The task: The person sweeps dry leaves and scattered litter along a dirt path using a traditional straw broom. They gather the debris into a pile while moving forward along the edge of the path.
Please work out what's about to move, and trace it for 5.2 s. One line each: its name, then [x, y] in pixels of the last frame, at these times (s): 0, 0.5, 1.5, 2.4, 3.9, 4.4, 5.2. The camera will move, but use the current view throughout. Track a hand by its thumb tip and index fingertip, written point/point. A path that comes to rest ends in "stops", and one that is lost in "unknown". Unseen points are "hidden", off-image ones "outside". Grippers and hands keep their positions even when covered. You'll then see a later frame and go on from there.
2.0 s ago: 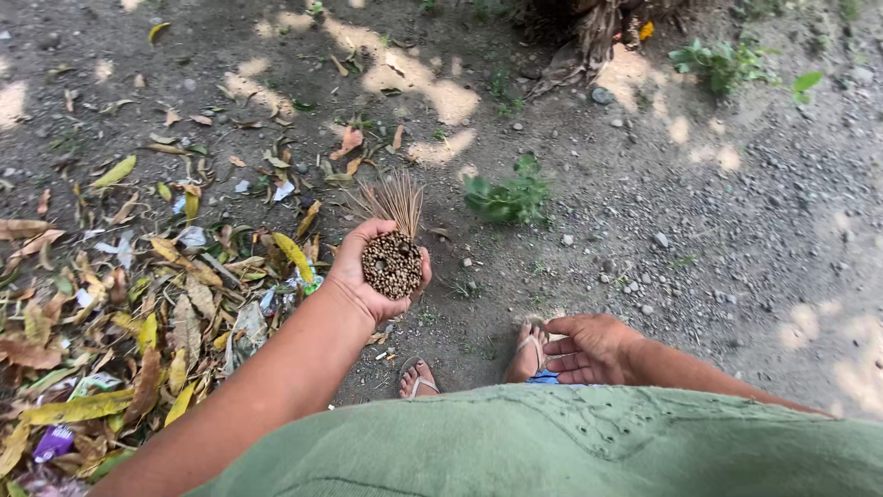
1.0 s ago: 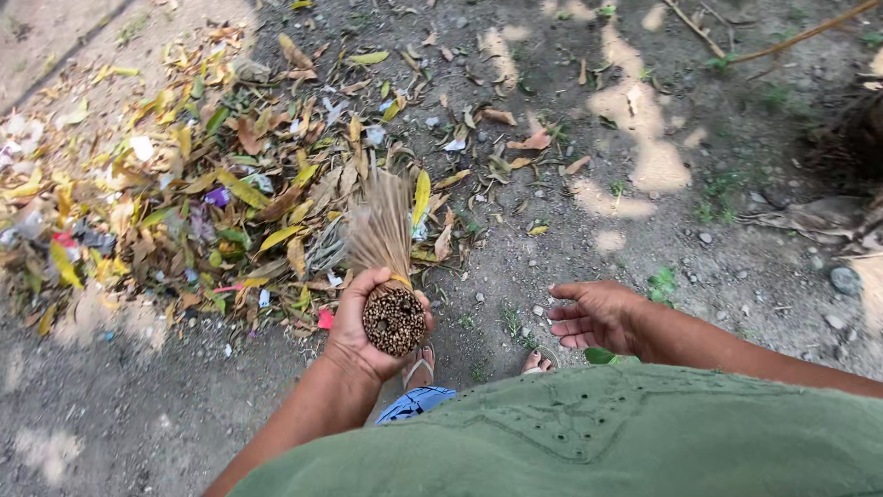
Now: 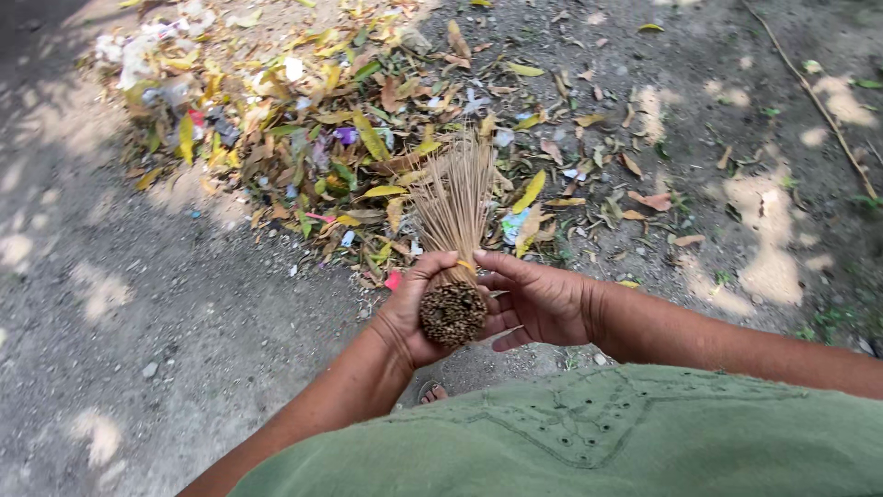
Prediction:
straw stick broom: [454, 255] [315, 331] [299, 310] [296, 218] [319, 90] [252, 169] [266, 193]
left hand: [450, 254]/[482, 279] [322, 325]/[357, 353] [272, 332]/[282, 340] [285, 241]/[291, 252] [235, 214]/[239, 224] [213, 211]/[219, 223] [260, 228]/[265, 240]
right hand: [482, 254]/[465, 295] [298, 337]/[291, 403] [300, 314]/[308, 333] [301, 226]/[305, 238] [320, 127]/[323, 133] [257, 164]/[259, 182] [267, 201]/[273, 213]

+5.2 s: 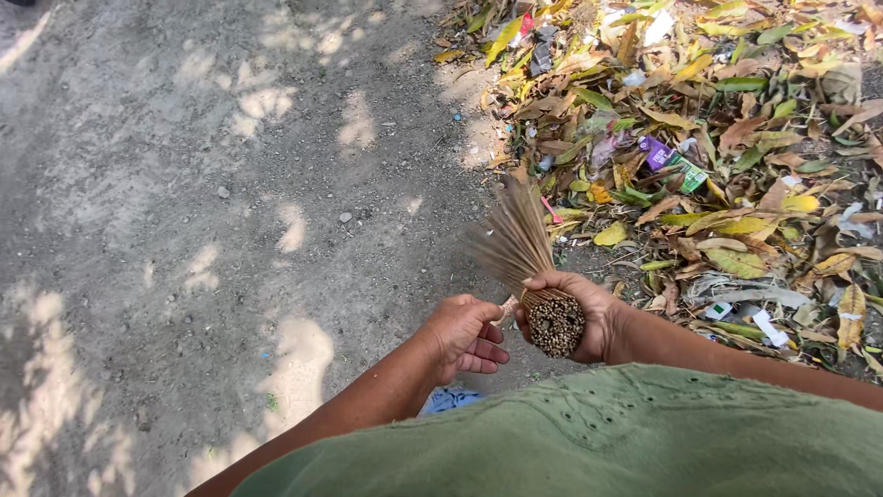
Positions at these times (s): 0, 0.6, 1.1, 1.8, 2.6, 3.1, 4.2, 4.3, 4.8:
straw stick broom: [534, 273] [617, 229] [530, 234] [467, 139] [509, 58] [473, 122] outside outside [510, 74]
left hand: [501, 311]/[494, 316] [498, 305]/[491, 311] [459, 246]/[453, 251] [430, 150]/[428, 160] [395, 132]/[397, 143] [379, 129]/[382, 140] [426, 83]/[426, 96] [434, 80]/[434, 94] [434, 87]/[432, 100]
right hand: [529, 285]/[524, 297] [559, 275]/[564, 284] [543, 219]/[533, 239] [462, 159]/[456, 173] [478, 94]/[487, 103] [473, 118]/[475, 131] [583, 6]/[584, 13] [565, 1]/[565, 11] [520, 65]/[514, 86]

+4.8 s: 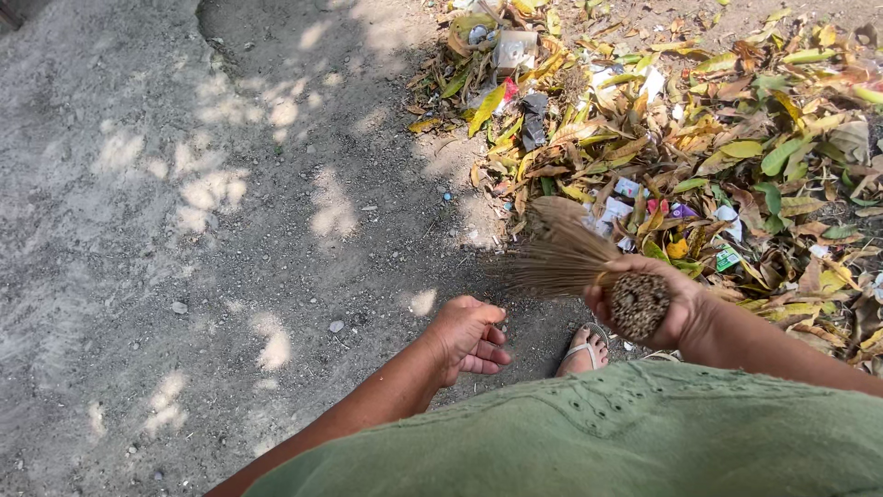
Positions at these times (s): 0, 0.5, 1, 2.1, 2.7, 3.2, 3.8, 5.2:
straw stick broom: [593, 273] [672, 194] [561, 249] [604, 145] [489, 130] [550, 58] [406, 123] outside
left hand: [503, 313]/[495, 316] [506, 313]/[501, 316] [487, 307]/[478, 310] [489, 249]/[481, 258] [462, 138]/[460, 149] [412, 141]/[410, 152] [371, 149]/[372, 160] [427, 77]/[426, 92]
right hand: [611, 269]/[598, 285] [629, 250]/[633, 250] [578, 237]/[562, 258] [617, 146]/[606, 155] [495, 143]/[489, 155] [525, 93]/[524, 102] [414, 115]/[410, 130] [518, 28]/[520, 35]

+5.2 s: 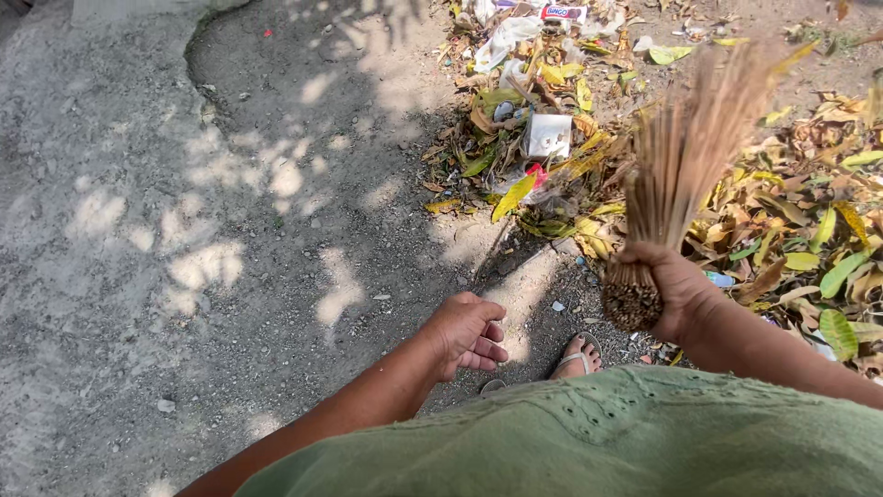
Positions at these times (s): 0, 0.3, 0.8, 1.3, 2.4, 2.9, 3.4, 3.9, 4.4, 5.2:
straw stick broom: [665, 207] [550, 285] [657, 166] [623, 242] [586, 163] [554, 52] [465, 132] [581, 34] [435, 137] [424, 112]
left hand: [503, 310]/[497, 313] [511, 311]/[504, 314] [493, 313]/[487, 317] [533, 269]/[523, 274] [484, 226]/[474, 235] [428, 149]/[427, 159] [398, 163]/[395, 174] [409, 152]/[408, 162] [402, 162]/[401, 174] [398, 157]/[398, 166]
right hand: [622, 256]/[618, 253] [561, 294]/[553, 308] [628, 220]/[623, 228] [633, 250]/[625, 259] [594, 162]/[585, 179] [522, 97]/[522, 105] [474, 122]/[471, 139] [543, 73]/[544, 81] [442, 135]/[435, 154] [430, 115]/[424, 131]

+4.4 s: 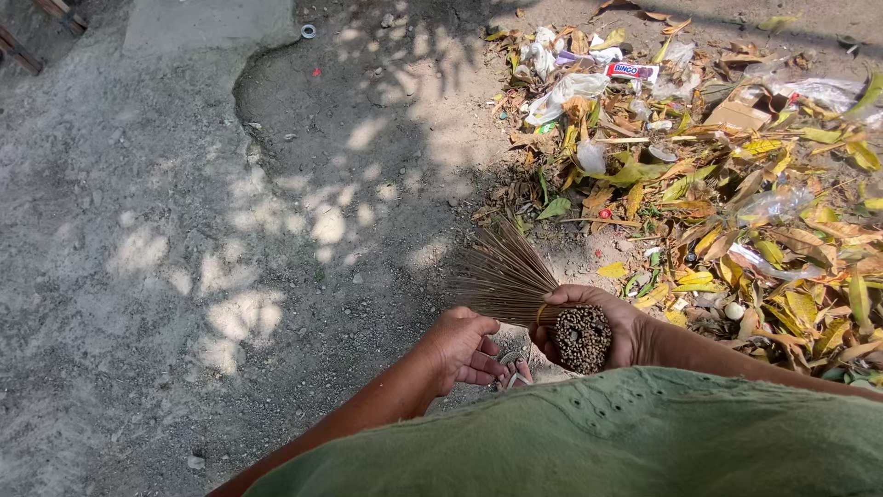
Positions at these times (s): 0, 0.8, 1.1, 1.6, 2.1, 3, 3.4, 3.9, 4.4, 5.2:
straw stick broom: [538, 301] [526, 269] [551, 253] [498, 248] [591, 170] [481, 171] [497, 156] [610, 39] [546, 111] [512, 77]
left hand: [495, 325]/[488, 328] [489, 314]/[484, 317] [451, 313]/[446, 319] [467, 292]/[465, 298] [443, 281]/[439, 290] [484, 166]/[502, 188] [507, 127]/[518, 138] [584, 59]/[599, 76] [558, 90]/[561, 101] [519, 59]/[528, 69]
right hand: [549, 301]/[538, 322] [534, 276]/[525, 292] [557, 254]/[551, 266] [500, 261]/[495, 273] [596, 174]/[592, 182] [539, 135]/[536, 163] [633, 154]/[634, 174] [650, 129]/[645, 144] [666, 127]/[669, 143] [674, 85]/[672, 100]

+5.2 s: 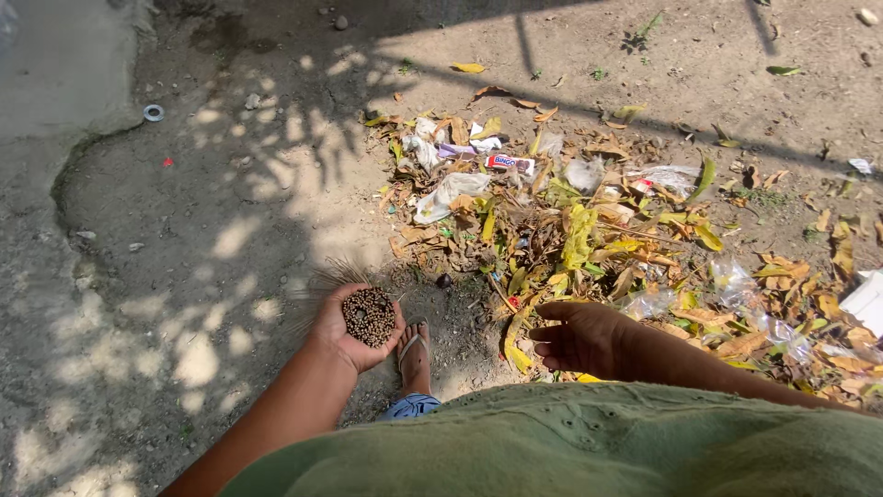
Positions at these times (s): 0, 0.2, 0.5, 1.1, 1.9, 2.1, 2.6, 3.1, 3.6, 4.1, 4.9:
straw stick broom: [362, 306] [417, 262] [489, 181] [345, 222] [304, 165] [298, 165] [373, 74] [271, 117] outside [305, 27] outside
left hand: [367, 284]/[380, 293] [429, 242]/[437, 254] [454, 192]/[468, 214] [349, 199]/[363, 214] [325, 163]/[330, 174] [313, 147]/[324, 156] [349, 82]/[359, 103] [281, 107]/[288, 118] outside [316, 26]/[320, 36] outside
right hand: [538, 310]/[539, 321] [563, 302]/[561, 317] [528, 275]/[525, 292] [485, 242]/[485, 252] [450, 216]/[448, 227] [453, 212]/[452, 222] [445, 188]/[437, 204] [410, 117]/[410, 131] [448, 95]/[445, 104] [445, 79]/[445, 91] [450, 58]/[449, 68]

